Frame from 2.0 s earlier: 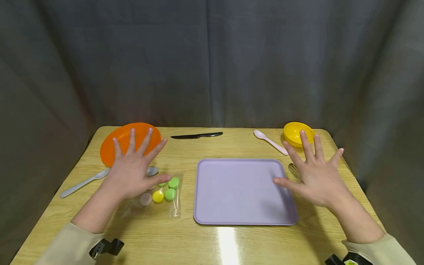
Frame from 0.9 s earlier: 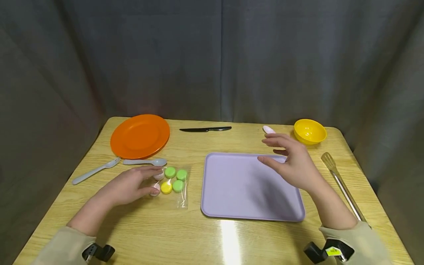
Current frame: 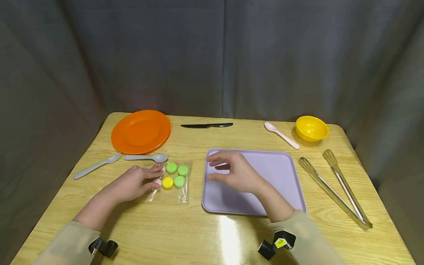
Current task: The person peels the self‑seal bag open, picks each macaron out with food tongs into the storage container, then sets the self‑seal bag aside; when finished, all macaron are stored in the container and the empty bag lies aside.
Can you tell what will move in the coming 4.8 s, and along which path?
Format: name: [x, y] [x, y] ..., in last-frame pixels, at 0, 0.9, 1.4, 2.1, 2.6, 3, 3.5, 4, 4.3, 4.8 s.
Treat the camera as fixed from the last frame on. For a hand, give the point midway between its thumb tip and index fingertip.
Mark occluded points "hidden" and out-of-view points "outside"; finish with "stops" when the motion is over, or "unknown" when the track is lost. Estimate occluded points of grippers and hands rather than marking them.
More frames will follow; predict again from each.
right hand: [208, 168] [182, 199] [181, 196] [187, 187] [184, 187] [191, 183] [190, 177] [196, 175] [193, 171] [198, 170]

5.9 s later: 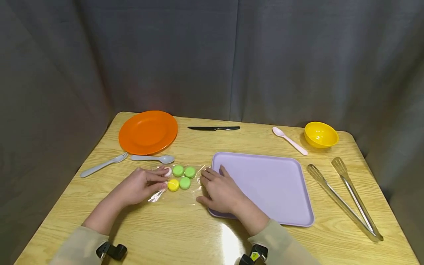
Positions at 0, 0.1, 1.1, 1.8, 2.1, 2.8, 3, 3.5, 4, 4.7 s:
metal food tongs: [345, 198] [345, 198] [345, 198] [345, 198] [345, 198] [345, 198] [345, 198] [345, 196] [335, 188] [265, 189]
right hand: [200, 185] [200, 185] [200, 185] [216, 173] [237, 167] [318, 176] [334, 182] [342, 195] [331, 190] [267, 195]

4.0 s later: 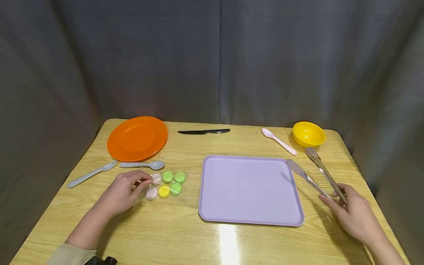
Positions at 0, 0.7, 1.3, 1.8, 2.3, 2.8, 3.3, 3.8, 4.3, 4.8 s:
metal food tongs: [322, 185] [253, 190] [218, 190] [208, 181] [206, 179] [207, 179] [217, 179] [240, 172] [249, 174] [243, 174]
green macaron: [180, 177] [180, 177] [180, 177] [180, 177] [179, 177] [180, 177] [189, 175] [211, 165] [220, 167] [220, 167]
right hand: [320, 188] [257, 196] [226, 193] [215, 185] [213, 184] [214, 183] [224, 183] [246, 179] [252, 179] [247, 181]

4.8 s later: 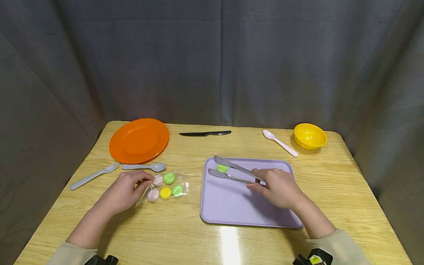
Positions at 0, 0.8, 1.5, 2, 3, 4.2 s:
metal food tongs: [244, 176] [214, 187] [206, 190] [216, 190] [264, 175] [252, 179]
green macaron: [178, 191] [178, 191] [178, 190] [187, 188] [235, 165] [242, 169]
right hand: [249, 183] [219, 188] [212, 191] [222, 191] [269, 182] [255, 184]

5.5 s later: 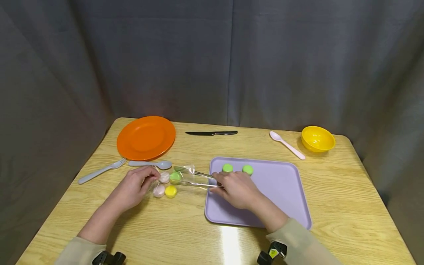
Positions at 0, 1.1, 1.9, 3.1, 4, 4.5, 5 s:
metal food tongs: [205, 180] [215, 184] [257, 183] [298, 186] [264, 184] [236, 184] [214, 186]
green macaron: [175, 177] [185, 179] [225, 172] [267, 172] stops
right hand: [213, 183] [222, 185] [264, 190] [295, 189] [265, 186] [243, 189] [220, 187]

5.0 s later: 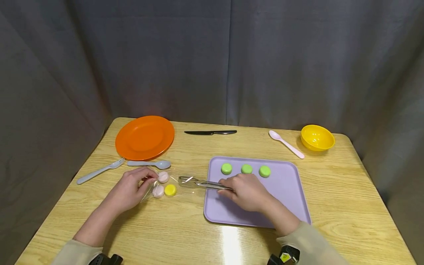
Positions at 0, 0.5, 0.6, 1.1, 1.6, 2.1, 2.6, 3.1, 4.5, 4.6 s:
metal food tongs: [213, 185] [200, 188] [198, 188] [200, 190] [213, 186] [233, 185] [253, 189] [256, 193] [196, 184] [196, 184]
yellow macaron: [170, 190] [170, 190] [169, 189] [170, 190] [184, 185] [203, 181] [223, 182] [226, 187] hidden hidden
right hand: [219, 187] [208, 190] [209, 192] [211, 193] [223, 190] [241, 188] [261, 195] [261, 198] [207, 189] [205, 189]

